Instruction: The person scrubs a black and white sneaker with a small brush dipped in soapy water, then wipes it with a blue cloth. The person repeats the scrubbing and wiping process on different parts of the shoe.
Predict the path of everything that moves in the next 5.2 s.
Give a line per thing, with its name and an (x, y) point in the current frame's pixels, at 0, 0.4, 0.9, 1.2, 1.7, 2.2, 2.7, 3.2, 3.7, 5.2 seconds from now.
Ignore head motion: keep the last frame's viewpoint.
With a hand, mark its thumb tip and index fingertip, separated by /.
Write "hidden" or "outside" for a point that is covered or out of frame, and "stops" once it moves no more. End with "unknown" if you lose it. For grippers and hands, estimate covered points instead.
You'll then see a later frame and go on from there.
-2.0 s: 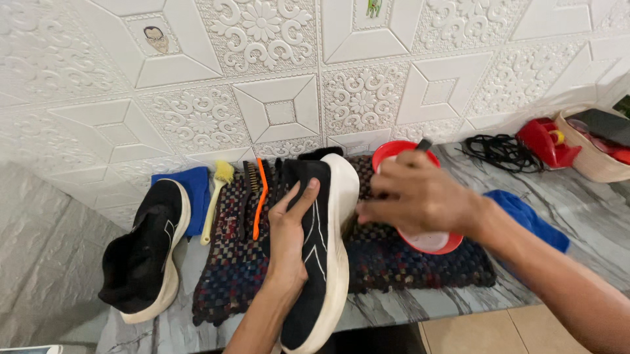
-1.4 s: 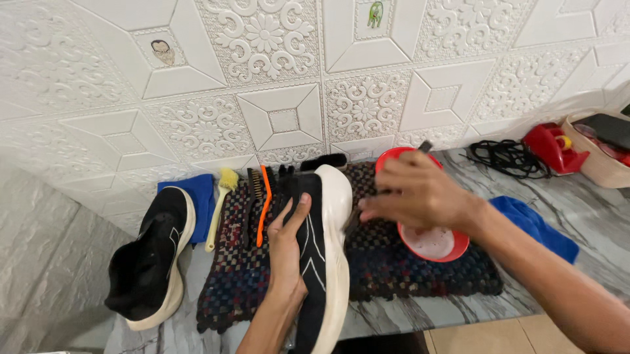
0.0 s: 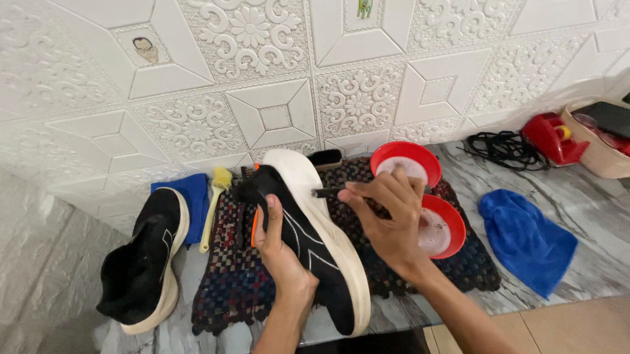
black sneaker with white sole: (310, 241) (304, 240) (295, 241) (313, 245) (306, 246) (307, 245) (302, 240) (302, 223) (319, 201) (301, 193)
small black scrubbing brush: (346, 193) (347, 198) (346, 236) (344, 187) (350, 180) (355, 177) (369, 236) (421, 163) (440, 192) (394, 142)
left hand: (272, 207)/(264, 199) (272, 202)/(267, 189) (265, 198)/(269, 184) (282, 205)/(296, 191) (277, 207)/(289, 192) (277, 204)/(285, 191) (284, 200)/(286, 190) (290, 183)/(286, 175) (312, 157)/(306, 150) (289, 166)/(288, 160)
right hand: (344, 196)/(349, 197) (342, 201)/(347, 202) (339, 239)/(343, 238) (343, 190)/(348, 190) (343, 185)/(351, 186) (352, 185)/(360, 186) (349, 240)/(356, 244) (433, 171)/(426, 168) (461, 207)/(449, 195) (389, 156)/(389, 140)

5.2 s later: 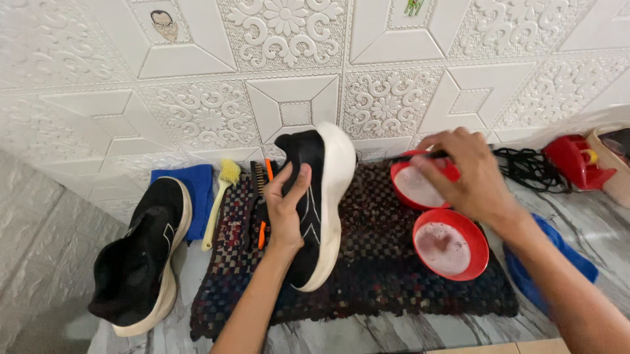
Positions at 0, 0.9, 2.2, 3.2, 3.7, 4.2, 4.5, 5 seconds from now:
black sneaker with white sole: (317, 202) (307, 201) (308, 202) (309, 204) (292, 199) (294, 198) (301, 198) (311, 205)
small black scrubbing brush: (423, 155) (461, 236) (353, 214) (342, 207) (331, 222) (334, 222) (331, 203) (327, 187)
left hand: (306, 172)/(304, 164) (293, 174)/(291, 163) (295, 161)/(287, 163) (297, 173)/(299, 161) (274, 167)/(277, 155) (272, 173)/(275, 164) (276, 171)/(279, 156) (289, 177)/(284, 177)
right hand: (416, 170)/(417, 153) (474, 257)/(478, 244) (361, 231)/(351, 225) (352, 226)/(341, 210) (343, 248)/(332, 224) (342, 246)/(334, 223) (343, 232)/(334, 206) (344, 215)/(325, 193)

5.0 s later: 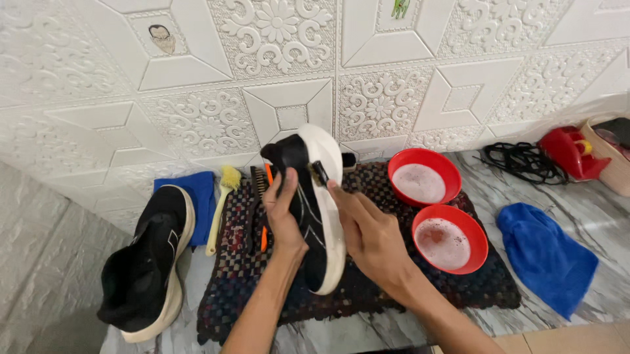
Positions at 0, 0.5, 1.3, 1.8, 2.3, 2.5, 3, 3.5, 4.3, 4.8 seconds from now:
black sneaker with white sole: (314, 205) (304, 199) (277, 184) (292, 172) (314, 164) (308, 168) (332, 171) (340, 174) (350, 176) (348, 177)
small black scrubbing brush: (329, 186) (354, 248) (360, 235) (377, 218) (414, 214) (452, 175) (464, 179) (459, 212) (390, 174) (386, 170)
left hand: (292, 178)/(286, 178) (287, 174)/(289, 160) (246, 174)/(255, 156) (277, 176)/(286, 158) (309, 183)/(303, 204) (303, 181)/(296, 158) (330, 187)/(328, 167) (339, 193)/(342, 179) (345, 195)/(351, 176) (344, 197)/(348, 174)
right hand: (346, 213)/(326, 192) (361, 263)/(347, 247) (332, 260)/(361, 244) (345, 250)/(354, 226) (399, 236)/(407, 227) (456, 197)/(460, 182) (476, 193)/(471, 179) (488, 229)/(473, 218) (373, 206)/(381, 193) (380, 187)/(389, 173)

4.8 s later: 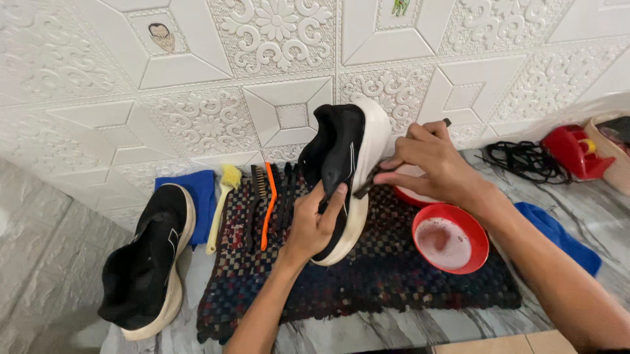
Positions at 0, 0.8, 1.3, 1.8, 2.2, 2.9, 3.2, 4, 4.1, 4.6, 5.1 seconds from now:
black sneaker with white sole: (345, 177) (349, 178) (353, 178) (350, 178) (355, 179) (340, 175) (340, 176) (333, 196) (332, 196) (347, 191) (326, 182)
small black scrubbing brush: (384, 170) (380, 185) (371, 213) (381, 193) (376, 207) (448, 129) (441, 166) (468, 215) (457, 215) (395, 191) (432, 160)
left hand: (343, 197)/(346, 174) (347, 198)/(349, 173) (346, 203)/(351, 182) (344, 199)/(350, 182) (352, 207)/(360, 194) (336, 195)/(327, 211) (337, 190)/(328, 206) (329, 191)/(317, 183) (325, 194)/(315, 180) (349, 190)/(345, 196) (330, 181)/(328, 192)
right hand: (378, 187)/(386, 173) (367, 203)/(379, 189) (352, 239)/(374, 224) (365, 215)/(386, 203) (364, 224)/(380, 211) (450, 141)/(455, 136) (456, 175)/(453, 164) (477, 227)/(478, 216) (464, 219)/(472, 217) (377, 200)/(400, 193) (426, 179)/(439, 158)

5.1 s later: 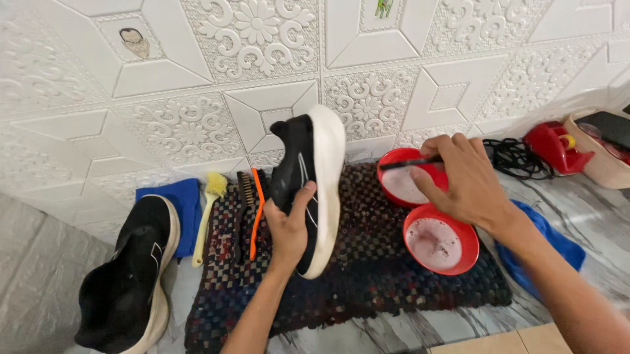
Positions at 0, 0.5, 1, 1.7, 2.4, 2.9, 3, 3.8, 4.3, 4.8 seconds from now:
black sneaker with white sole: (313, 189) (297, 184) (288, 184) (293, 181) (280, 179) (295, 184) (289, 184) (285, 180) stops
small black scrubbing brush: (418, 161) (422, 180) (456, 228) (336, 219) (326, 232) (327, 208) (320, 195) (324, 202) (428, 170) (450, 223)
left hand: (317, 188)/(315, 199) (302, 186)/(303, 190) (293, 191)/(291, 186) (298, 195)/(292, 184) (284, 191)/(289, 211) (298, 195)/(299, 188) (290, 190)/(293, 188) (293, 194)/(296, 202) (287, 192)/(281, 175) (286, 186)/(288, 185)
right hand: (414, 180)/(426, 159) (438, 193)/(432, 183) (477, 253)/(469, 232) (348, 250)/(339, 221) (341, 269)/(331, 238) (340, 241)/(331, 214) (333, 227)/(323, 202) (337, 235)/(329, 207) (442, 183)/(442, 165) (474, 232)/(477, 230)

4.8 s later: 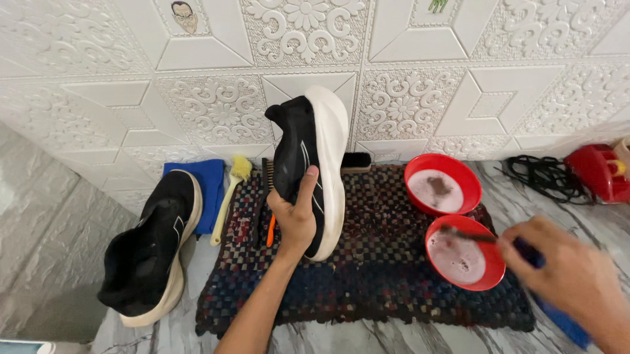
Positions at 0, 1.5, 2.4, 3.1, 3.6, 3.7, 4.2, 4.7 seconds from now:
black sneaker with white sole: (313, 170) (349, 186) (340, 181) (339, 175) (326, 170) (324, 169) (313, 170) (311, 176)
small black scrubbing brush: (477, 237) (395, 182) (382, 176) (383, 184) (368, 206) (370, 199) (429, 162) (471, 181)
left hand: (314, 176)/(316, 176) (353, 186)/(352, 197) (342, 184)/(336, 204) (341, 179)/(342, 193) (326, 177)/(329, 198) (323, 178)/(329, 181) (304, 167)/(298, 175) (297, 169)/(292, 154)
right hand: (503, 250)/(506, 247) (383, 194)/(412, 184) (374, 187)/(408, 184) (374, 192)/(403, 184) (358, 216)/(388, 204) (357, 208)/(389, 200) (404, 174)/(427, 161) (487, 197)/(486, 185)

